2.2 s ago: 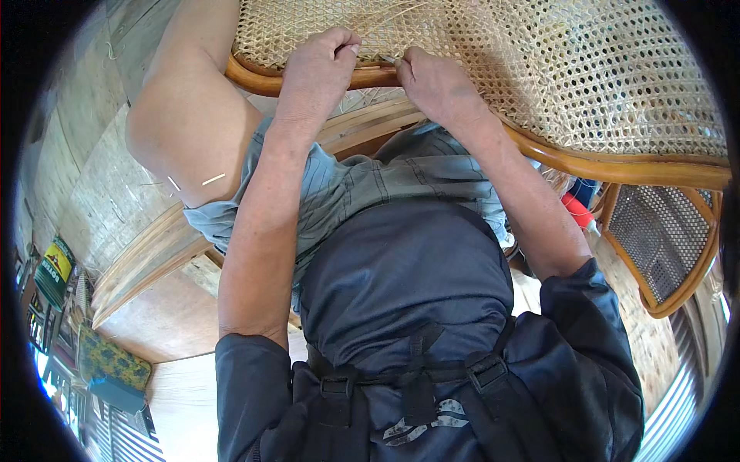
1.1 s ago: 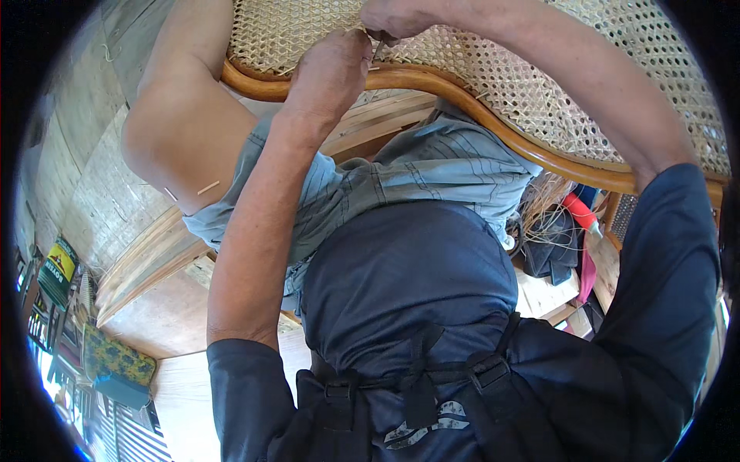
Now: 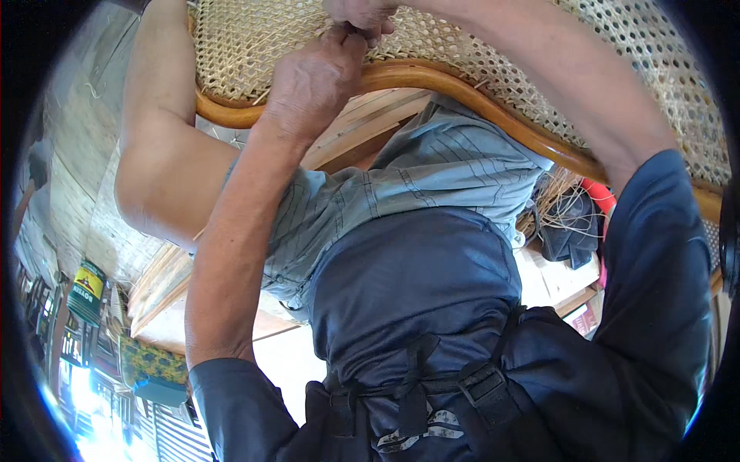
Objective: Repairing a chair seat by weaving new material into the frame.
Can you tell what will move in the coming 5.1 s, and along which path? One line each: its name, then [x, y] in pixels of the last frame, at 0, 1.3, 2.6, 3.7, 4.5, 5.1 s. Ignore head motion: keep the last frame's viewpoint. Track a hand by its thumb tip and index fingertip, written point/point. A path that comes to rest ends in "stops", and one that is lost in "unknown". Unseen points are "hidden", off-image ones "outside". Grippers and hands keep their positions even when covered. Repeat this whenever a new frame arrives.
small metal blade: hidden [384, 57] [357, 66] [356, 68] [375, 75] [359, 28]
left hand: [347, 59]/[353, 50] [340, 63]/[340, 53] [337, 59]/[346, 49] [337, 57]/[346, 49] [341, 57]/[348, 50] [340, 58]/[338, 49]
right hand: [374, 20]/[368, 20] [394, 55]/[403, 59] [375, 84]/[374, 93] [375, 79]/[377, 93] [385, 75]/[392, 94] [360, 48]/[367, 35]

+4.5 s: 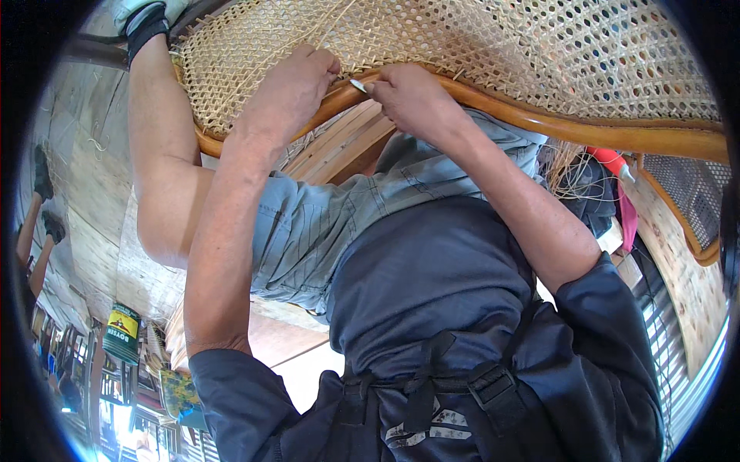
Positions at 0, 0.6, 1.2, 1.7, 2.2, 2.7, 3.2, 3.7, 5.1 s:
small metal blade: [360, 85] [336, 44] [335, 48] [329, 48] [332, 46] [329, 48] [394, 31] [375, 55] [352, 137]
left hand: [324, 76]/[330, 67] [323, 76]/[321, 69] [325, 71]/[320, 66] [323, 76]/[320, 69] [322, 81]/[321, 76] [326, 79]/[315, 81] [314, 86]/[313, 81] [322, 80]/[315, 78] [352, 127]/[360, 146]
right hand: [369, 83]/[380, 100] [341, 63]/[345, 49] [347, 61]/[346, 53] [346, 66]/[350, 60] [349, 67]/[351, 62] [346, 64]/[351, 59] [380, 46]/[386, 54] [381, 59]/[379, 58] [513, 217]/[506, 219]

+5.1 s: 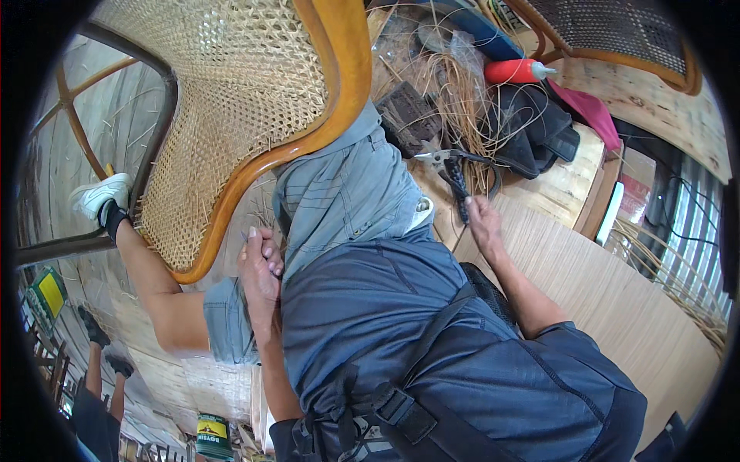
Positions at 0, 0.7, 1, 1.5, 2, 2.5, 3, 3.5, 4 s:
small metal blade: [253, 232] [255, 225] [256, 224] [258, 223] [258, 224] [345, 228] [259, 228] [215, 222] [225, 211]
pliers with tan handles: hidden hidden hidden [463, 189] [469, 196] [434, 185] [299, 242] [269, 205] [255, 211]
loose rattan strand: hidden hidden hidden hidden hidden hidden [180, 199] [184, 180] [189, 176]
left hand: [248, 227]/[264, 235] [256, 222]/[268, 228] [257, 219]/[269, 225] [261, 219]/[271, 223] [260, 221]/[272, 226] [353, 230]/[353, 213] [275, 233]/[289, 225] [219, 221]/[213, 217] [225, 217]/[218, 209]
right hand: [466, 201]/[464, 206] [458, 206]/[469, 195] [450, 213]/[458, 203] [466, 198]/[474, 194] [469, 210]/[474, 213] [468, 198]/[482, 206] [281, 263]/[277, 225] [269, 222]/[277, 223] [251, 223]/[269, 229]

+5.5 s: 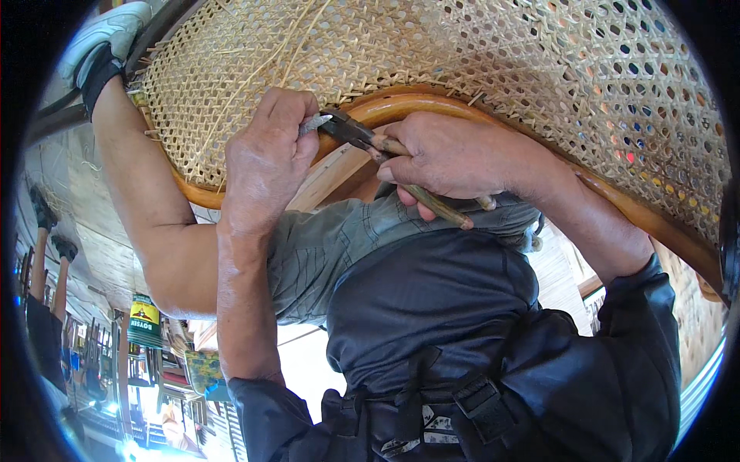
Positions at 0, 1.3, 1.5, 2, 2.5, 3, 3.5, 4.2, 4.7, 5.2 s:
small metal blade: [314, 122] hidden hidden [290, 98] [310, 112] [313, 99] [313, 108] [330, 127] [331, 125] [318, 110]
pliers with tan handles: [387, 152] [369, 141] [362, 134] [359, 132] [406, 125] [299, 44] [300, 35] [384, 124] [340, 90] [453, 121]
loose rattan strand: [303, 44] [311, 37] [300, 36] [306, 41] [306, 41] hidden hidden [284, 76] [292, 71] [291, 52]
left hand: [305, 131]/[310, 111] [310, 104]/[290, 107] [311, 106]/[294, 109] [295, 109]/[291, 93] [312, 124]/[312, 106] [306, 116]/[307, 98] [304, 120]/[310, 104] [311, 135]/[316, 123] [312, 137]/[317, 121] [302, 125]/[314, 101]
right hand: [389, 175]/[406, 184] [391, 174]/[403, 171] [389, 161]/[398, 145] [396, 162]/[415, 156] [416, 159]/[430, 155] [352, 56]/[356, 47] [325, 48]/[343, 47] [404, 150]/[434, 154] [377, 115]/[407, 133] [462, 139]/[463, 160]

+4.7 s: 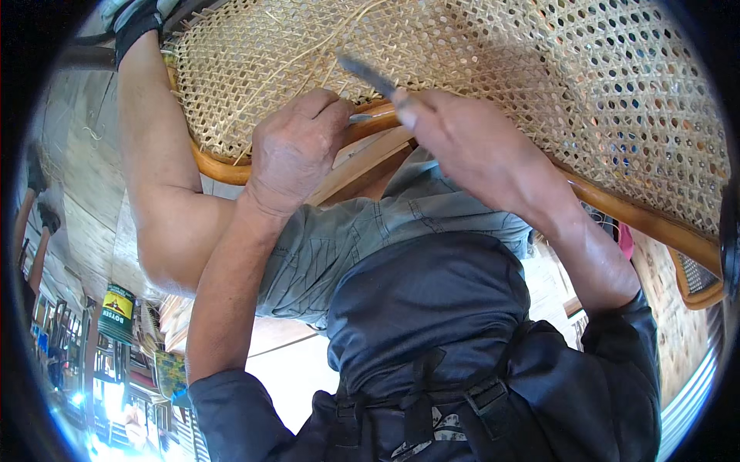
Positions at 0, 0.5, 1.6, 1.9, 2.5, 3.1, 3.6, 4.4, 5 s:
small metal blade: [358, 118] [350, 101] [498, 178] [427, 107] [369, 117] [361, 113] [361, 107] [404, 103] [373, 107]
pliers with tan handles: [379, 83] [465, 127] hidden hidden hidden hidden hidden hidden hidden
loose rattan strand: [335, 60] [339, 42] [336, 86] [336, 86] [337, 32] [332, 39] [332, 43] [349, 48] [346, 42]
left hand: [338, 126]/[347, 112] [333, 112]/[347, 93] [504, 199]/[496, 195] [339, 82]/[338, 77] [333, 104]/[343, 96] [337, 103]/[344, 94] [338, 102]/[343, 91] [335, 106]/[340, 99] [332, 89]/[320, 89]
right hand: [413, 108]/[430, 133] [477, 142]/[472, 165] [511, 197]/[496, 174] [433, 131]/[431, 139] [385, 121]/[398, 144] [373, 112]/[388, 139] [370, 109]/[383, 137] [416, 110]/[416, 137] [398, 123]/[404, 123]

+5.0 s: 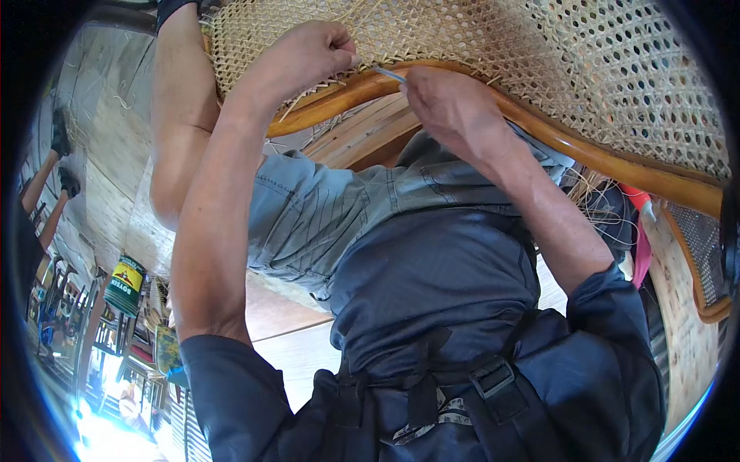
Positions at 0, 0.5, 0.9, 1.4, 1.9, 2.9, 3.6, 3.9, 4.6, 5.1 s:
small metal blade: [390, 75] [386, 79] [417, 82] [418, 83] [436, 158] [362, 203] hidden hidden [348, 50] [350, 51]
thin metal awl: hidden hidden hidden hidden hidden [490, 235] [537, 274] [578, 263] [506, 138] [390, 52]
left hand: [353, 59]/[343, 59] [357, 59]/[345, 55] [365, 60]/[340, 55] [365, 66]/[367, 59] [417, 101]/[449, 119] [371, 123]/[383, 144] [455, 157]/[444, 150] [428, 92]/[420, 79] [353, 63]/[358, 55] [354, 67]/[362, 59]
right hand: [412, 89]/[419, 93] [409, 92]/[418, 93] [431, 97]/[440, 99] [435, 93]/[436, 88] [467, 176]/[465, 158] [485, 236]/[485, 238] [533, 269]/[534, 266] [601, 266]/[598, 254] [626, 86]/[559, 111] outside

